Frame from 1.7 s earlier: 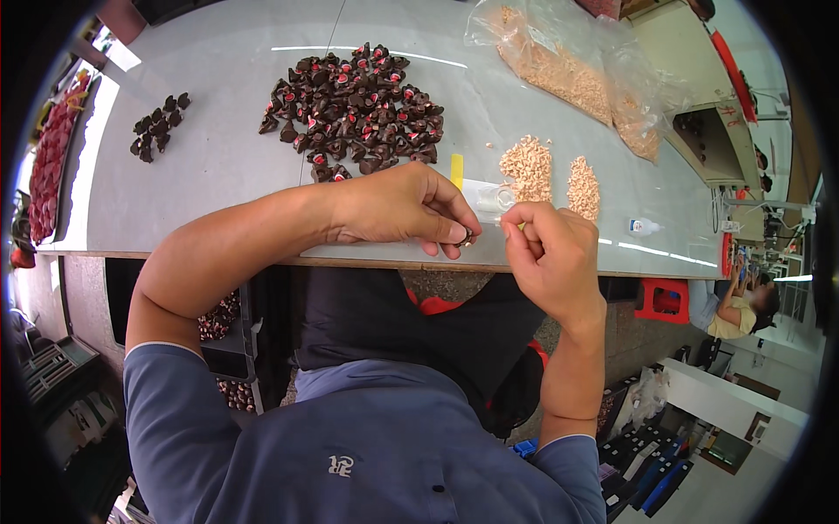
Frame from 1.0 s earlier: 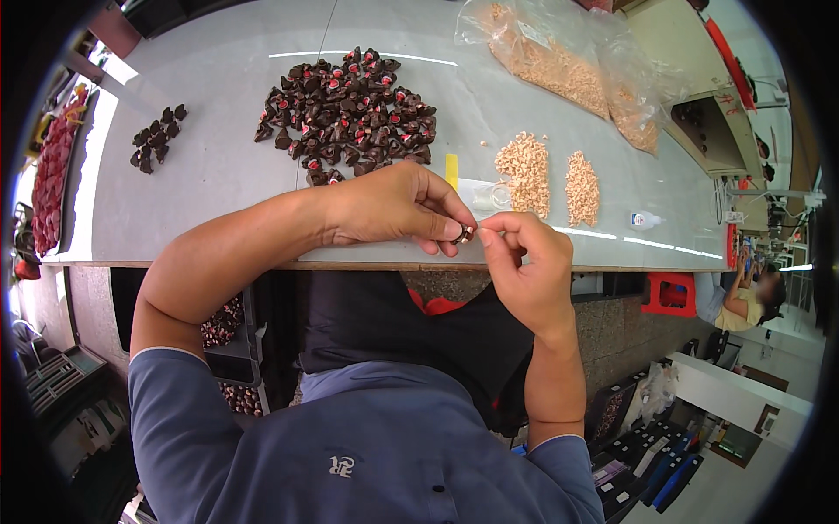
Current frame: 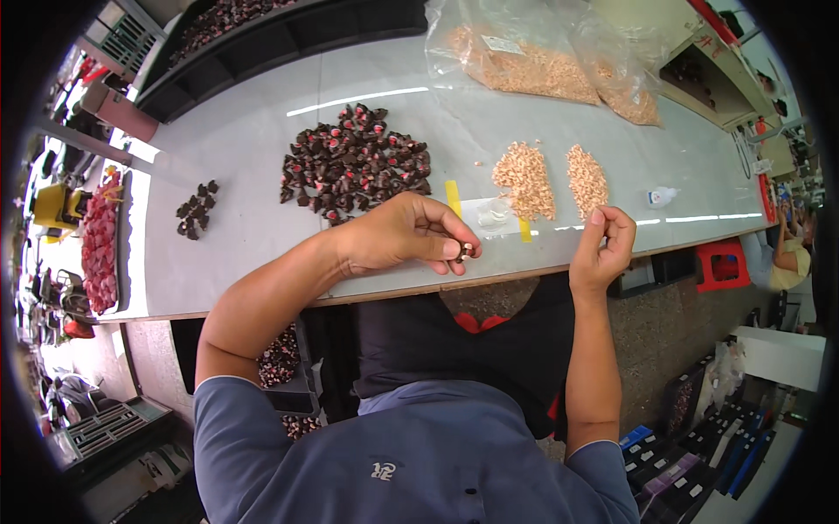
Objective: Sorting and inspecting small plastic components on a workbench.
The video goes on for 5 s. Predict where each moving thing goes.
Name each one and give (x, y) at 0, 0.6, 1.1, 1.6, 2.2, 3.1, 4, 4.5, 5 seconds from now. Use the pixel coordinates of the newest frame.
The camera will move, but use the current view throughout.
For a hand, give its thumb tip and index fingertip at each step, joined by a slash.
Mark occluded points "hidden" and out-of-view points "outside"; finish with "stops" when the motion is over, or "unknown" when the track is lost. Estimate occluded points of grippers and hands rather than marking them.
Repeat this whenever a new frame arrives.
dark brown plastic part: (464, 252) (225, 167) (213, 186) stops
dark brown plastic part: hidden hidden (297, 189) (290, 192) (460, 258) (478, 267) (477, 272) (481, 267) (486, 260)
tiny beige plastic insert: hidden hidden hidden hidden (536, 220) (486, 259) (482, 264) (508, 238) (509, 201)
left hand: (464, 249)/(474, 244) (234, 167)/(227, 145) (280, 182)/(265, 188) (296, 198)/(285, 188) (455, 276)/(468, 260) (480, 266)/(480, 267) (479, 271)/(476, 273) (481, 268)/(482, 268) (478, 261)/(491, 253)
right hand: (597, 216)/(601, 211) (586, 210)/(587, 207) (585, 211)/(587, 208) (590, 211)/(593, 209) (545, 224)/(547, 221) (492, 257)/(498, 257) (488, 267)/(492, 262) (518, 238)/(520, 236) (525, 210)/(527, 211)

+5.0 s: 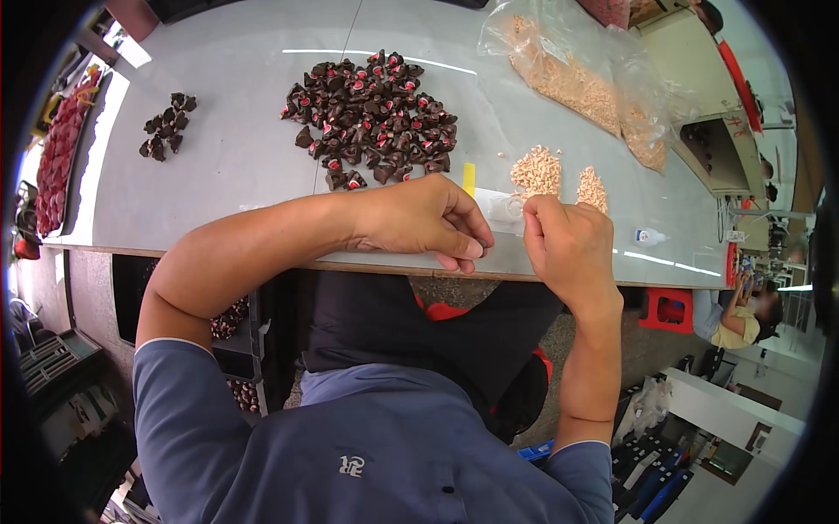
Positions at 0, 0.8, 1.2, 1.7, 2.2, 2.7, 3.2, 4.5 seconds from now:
tiny beige plastic insert: (519, 198) (484, 239) (478, 240) (468, 243) (473, 248) hidden hidden (484, 256)
tiny beige plastic insert: hidden hidden hidden hidden (580, 246) (485, 254) (480, 251) (519, 199)
left hand: (476, 252)/(486, 245) (475, 237)/(483, 234) (472, 238)/(481, 234) (466, 242)/(475, 237) (469, 247)/(478, 242) (482, 259)/(475, 262) (480, 257)/(472, 260) (478, 251)/(485, 251)
right hand: (532, 212)/(537, 214) (493, 246)/(499, 243) (498, 246)/(500, 241) (586, 242)/(588, 244) (576, 241)/(579, 245) (495, 254)/(500, 254) (488, 255)/(495, 253) (533, 214)/(537, 214)

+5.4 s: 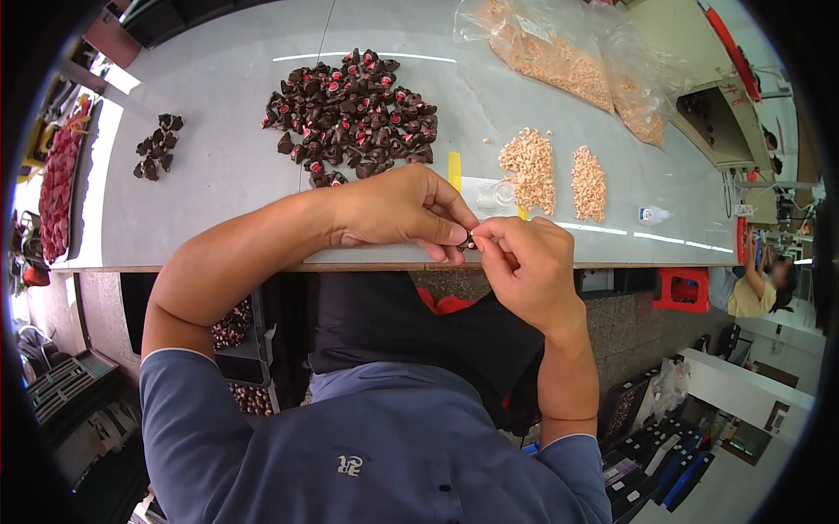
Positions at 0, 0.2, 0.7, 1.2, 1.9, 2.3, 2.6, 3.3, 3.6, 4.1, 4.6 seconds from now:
dark brown plastic part: (467, 241) (463, 246) (463, 249) (453, 150) (159, 115) stops
dark brown plastic part: hidden hidden hidden hidden (286, 142) (278, 152) (250, 149) (450, 222) (445, 228) (463, 248) (464, 250)
tiny beige plastic insert: (471, 234) (468, 241) (461, 243) (454, 142) hidden hidden hidden hidden hidden hidden hidden
tiny beige plastic insert: hidden hidden hidden hidden hidden hidden hidden (522, 203) (522, 203) (500, 233) (477, 240)
left hand: (465, 237)/(473, 235) (461, 242)/(467, 241) (454, 246)/(463, 246) (441, 148)/(454, 128) (259, 126)/(254, 100) (279, 158)/(285, 146) (249, 159)/(248, 142) (445, 237)/(462, 223) (441, 244)/(456, 229) (462, 249)/(464, 248) (468, 253)/(468, 252)
right hand: (485, 233)/(488, 237) (485, 230)/(501, 223) (554, 209)/(560, 208) (583, 215)/(585, 209) (565, 206)/(566, 208) (573, 211)/(570, 213) (558, 207)/(557, 200) (526, 206)/(533, 205) (529, 206)/(535, 205) (504, 237)/(512, 235) (480, 244)/(493, 232)

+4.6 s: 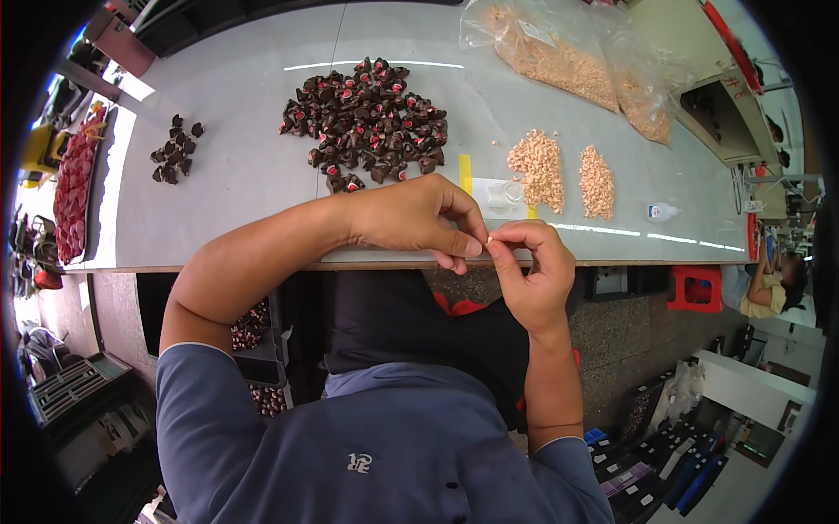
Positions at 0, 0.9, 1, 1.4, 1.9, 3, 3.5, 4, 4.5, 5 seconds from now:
dark brown plastic part: (477, 249) (475, 252) (476, 251) (476, 240) (486, 240) (475, 231) (469, 232) (469, 236) (469, 238) (477, 239)
tiny beige plastic insert: (489, 238) (481, 245) (483, 244) (517, 222) (516, 184) (481, 230) (474, 236) (475, 238) (475, 241) (482, 245)
left hand: (481, 251)/(481, 250) (479, 253)/(475, 253) (481, 251)/(477, 252) (475, 243)/(482, 239) (480, 244)/(488, 237) (476, 228)/(483, 224) (470, 237)/(480, 229) (472, 238)/(480, 231) (468, 241)/(480, 235) (477, 245)/(483, 238)
right hand: (492, 243)/(505, 231) (492, 249)/(495, 243) (493, 246)/(496, 243) (527, 222)/(530, 220) (530, 199)/(535, 197) (492, 235)/(493, 234) (601, 225)/(600, 221) (586, 223)/(589, 218) (583, 220)/(587, 219) (580, 213)/(588, 215)

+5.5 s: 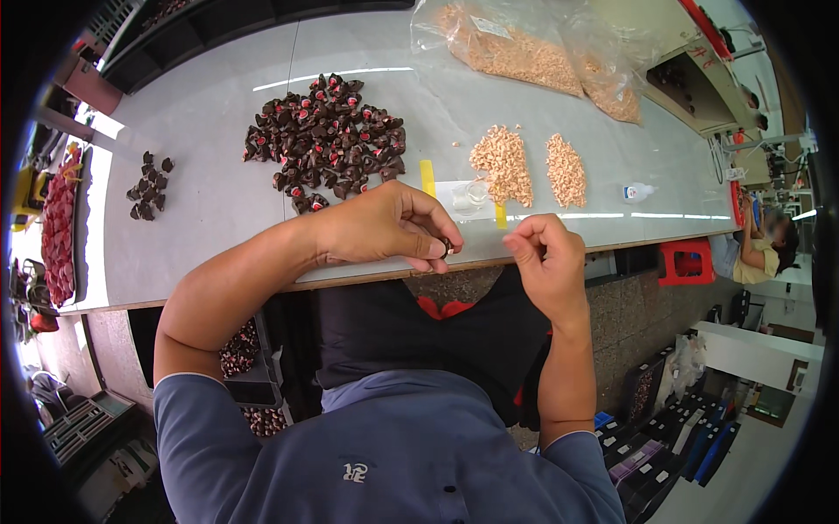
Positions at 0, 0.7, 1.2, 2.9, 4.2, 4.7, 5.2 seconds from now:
dark brown plastic part: (446, 246) (442, 251) (445, 255) (458, 236) (452, 236) (446, 236) (356, 107)
tiny beige plastic insert: (509, 237) (450, 243) (451, 250) (488, 184) (457, 232) (450, 232) hidden
left hand: (447, 251)/(455, 245) (450, 239)/(452, 243) (449, 246)/(447, 249) (453, 236)/(462, 231) (448, 234)/(458, 229) (445, 237)/(453, 233) (350, 114)/(359, 100)
right hand: (507, 233)/(519, 233) (446, 245)/(461, 237) (460, 250)/(464, 246) (501, 195)/(506, 193) (468, 225)/(484, 208) (535, 196)/(548, 193) (546, 195)/(551, 194)

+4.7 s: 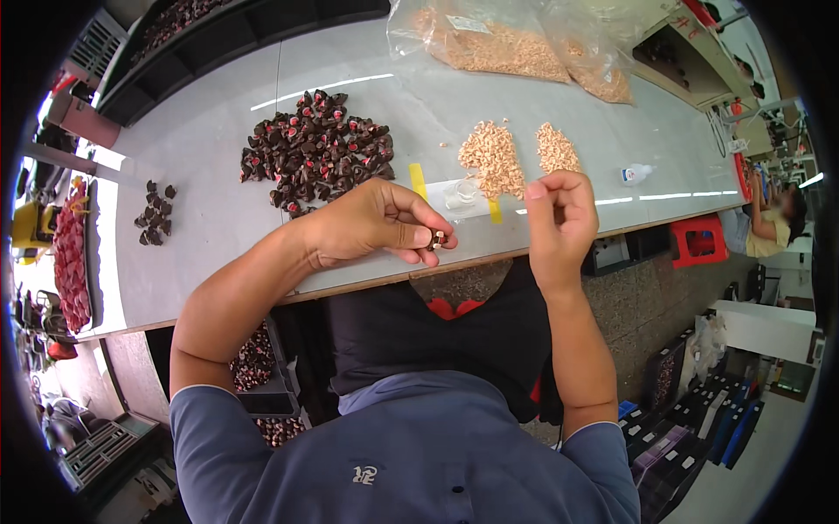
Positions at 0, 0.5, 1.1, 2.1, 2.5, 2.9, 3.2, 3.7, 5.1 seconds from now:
dark brown plastic part: (437, 238) (335, 124) hidden hidden hidden hidden hidden hidden hidden
dark brown plastic part: hidden hidden hidden (394, 239) (422, 233) (423, 242) stops
left hand: (435, 239)/(444, 235) (329, 131)/(338, 116) (220, 173)/(211, 169) (385, 241)/(396, 230) (421, 230)/(432, 228) (421, 243)/(435, 236) (422, 250)/(436, 239) (423, 252)/(436, 239) (431, 253)/(440, 239)
right hand: (522, 189)/(536, 184) (538, 187)/(543, 185) (530, 185)/(535, 186) (528, 186)/(528, 182) (527, 205)/(524, 196) (530, 202)/(520, 190) (534, 207)/(529, 197) (526, 213)/(528, 210) (517, 210)/(513, 204)

